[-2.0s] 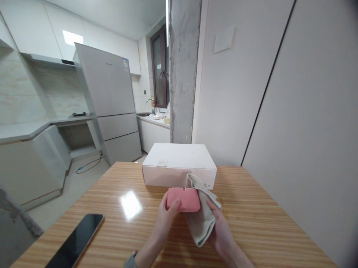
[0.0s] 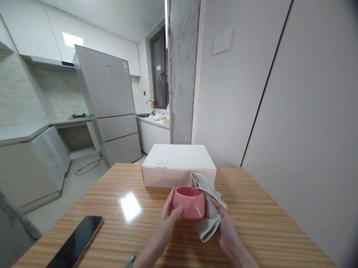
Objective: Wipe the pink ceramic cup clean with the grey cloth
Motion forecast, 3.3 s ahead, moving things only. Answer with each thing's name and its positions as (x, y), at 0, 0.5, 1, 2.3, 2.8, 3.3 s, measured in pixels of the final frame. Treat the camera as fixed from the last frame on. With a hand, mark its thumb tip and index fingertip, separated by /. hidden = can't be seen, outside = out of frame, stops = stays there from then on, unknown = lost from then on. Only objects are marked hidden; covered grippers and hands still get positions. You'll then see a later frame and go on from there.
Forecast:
pink ceramic cup: (189, 203) (188, 203) (190, 205) (186, 220) (182, 206) (185, 207)
grey cloth: (209, 208) (208, 209) (210, 206) (206, 210) stops
left hand: (181, 204)/(176, 187) (184, 207)/(176, 188) (185, 211)/(178, 188) (176, 199)/(194, 211) (171, 193)/(188, 198) (175, 196)/(186, 197)
right hand: (209, 197)/(203, 194) (209, 199)/(203, 196) (210, 198)/(205, 195) (208, 202)/(201, 200) (204, 202)/(197, 202) (207, 197)/(198, 197)

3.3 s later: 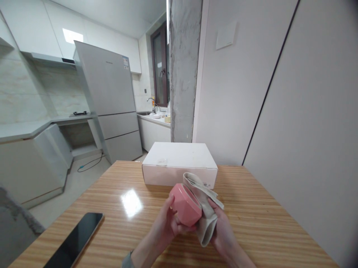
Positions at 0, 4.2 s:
left hand: (174, 194)/(186, 196) (193, 219)/(177, 187)

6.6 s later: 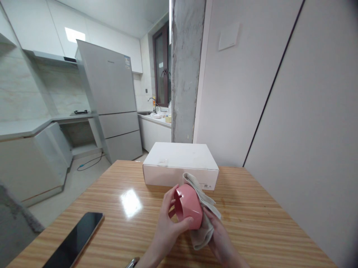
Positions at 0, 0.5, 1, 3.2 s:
pink ceramic cup: (189, 206) (187, 205) (185, 205) (250, 213)
grey cloth: hidden hidden (203, 211) outside
left hand: (190, 217)/(177, 186) (189, 214)/(177, 187) (187, 210)/(175, 186) (266, 225)/(245, 192)

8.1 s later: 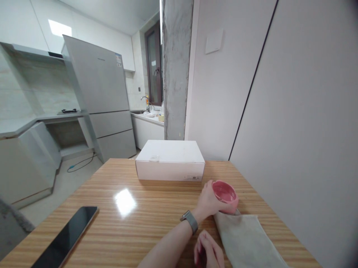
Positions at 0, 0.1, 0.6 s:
pink ceramic cup: (225, 197) (225, 196) (155, 183)
left hand: (236, 212)/(218, 183) (234, 209)/(219, 185) (160, 188)/(150, 174)

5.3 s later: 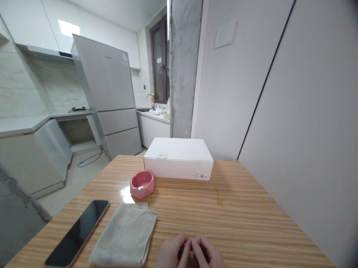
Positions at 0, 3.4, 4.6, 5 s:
grey cloth: (126, 233) (129, 230) (163, 216) (197, 234)
left hand: (190, 241)/(190, 256) (131, 231)/(138, 228) (161, 237)/(168, 217) (202, 264)/(210, 246)

